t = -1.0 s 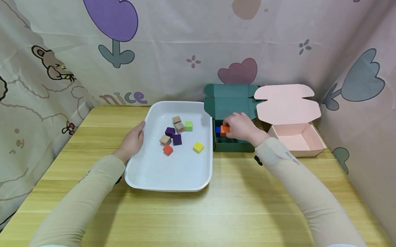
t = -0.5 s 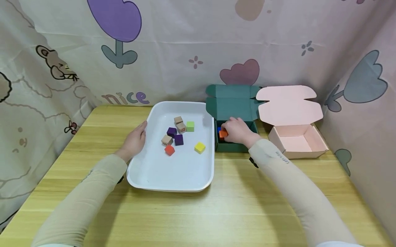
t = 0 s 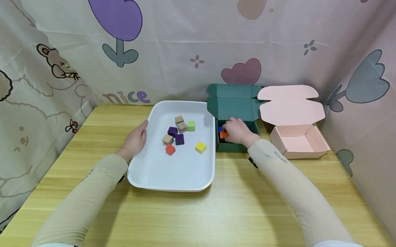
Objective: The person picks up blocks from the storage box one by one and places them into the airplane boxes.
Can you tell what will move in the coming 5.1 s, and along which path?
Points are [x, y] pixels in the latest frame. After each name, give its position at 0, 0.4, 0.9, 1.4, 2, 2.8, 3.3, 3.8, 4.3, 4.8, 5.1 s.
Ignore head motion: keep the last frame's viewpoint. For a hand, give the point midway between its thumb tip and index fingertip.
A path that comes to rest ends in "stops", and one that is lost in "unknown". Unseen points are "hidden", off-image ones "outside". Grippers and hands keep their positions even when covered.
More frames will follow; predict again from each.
dark purple block: [179, 139] [179, 139] [179, 139] [179, 139] [179, 139] [179, 139] [181, 140] [183, 143] [184, 144] [194, 126] [215, 123]
right hand: [221, 137] [220, 137] [219, 137] [218, 135] [212, 122] [176, 142] [178, 144] [180, 144] [179, 144] [190, 127] [211, 122]

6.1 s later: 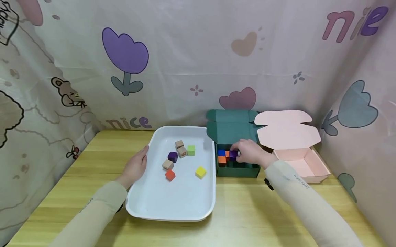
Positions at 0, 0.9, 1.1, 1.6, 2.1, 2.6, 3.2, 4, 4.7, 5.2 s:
red block: [170, 176] [170, 176] [170, 176] [170, 176] [170, 176] [170, 176] [170, 176] [170, 176] [173, 180] [180, 185]
right hand: [231, 157] [228, 163] [228, 164] [227, 163] [228, 163] [227, 163] [225, 161] [169, 174] [169, 179] [173, 183]

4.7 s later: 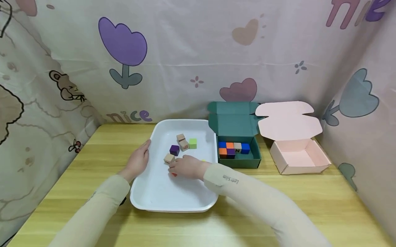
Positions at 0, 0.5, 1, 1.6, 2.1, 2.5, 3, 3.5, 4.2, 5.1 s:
red block: [174, 173] [180, 176] [186, 164] [226, 137] [241, 143] [240, 147] [239, 149] [237, 150] stops
right hand: [170, 172] [174, 176] [180, 166] [222, 141] [238, 145] [239, 148] [236, 150] [235, 152] stops

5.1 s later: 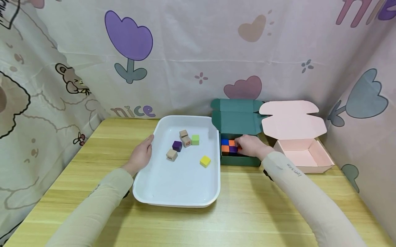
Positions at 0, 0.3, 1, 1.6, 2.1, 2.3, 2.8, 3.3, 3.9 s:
wooden letter block: [172, 155] [172, 155] [170, 157] [179, 163] [180, 164] [180, 162] [186, 157] [197, 148] [222, 138]
right hand: [234, 150] [225, 142] [169, 154] [171, 159] [173, 160] [174, 159] [179, 157] [192, 150] [220, 140]

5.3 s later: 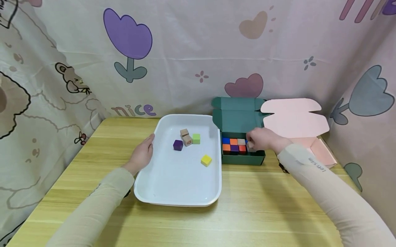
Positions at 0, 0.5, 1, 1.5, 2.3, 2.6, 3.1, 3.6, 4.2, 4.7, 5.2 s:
right hand: [249, 145] [249, 148] [248, 148] [246, 148] [246, 148] [246, 148] [235, 142] [197, 140] [190, 141] [193, 145] [191, 143]

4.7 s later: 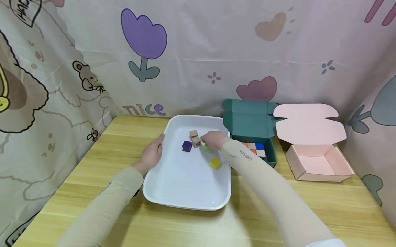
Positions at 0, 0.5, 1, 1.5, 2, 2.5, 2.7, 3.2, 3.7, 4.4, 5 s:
light green block: [207, 148] [205, 145] [213, 136] [230, 137] [240, 143] [239, 151] [239, 152] [238, 152] [237, 154] stops
right hand: [202, 147] [200, 144] [208, 137] [225, 137] [236, 144] [236, 151] [235, 152] [234, 155] stops

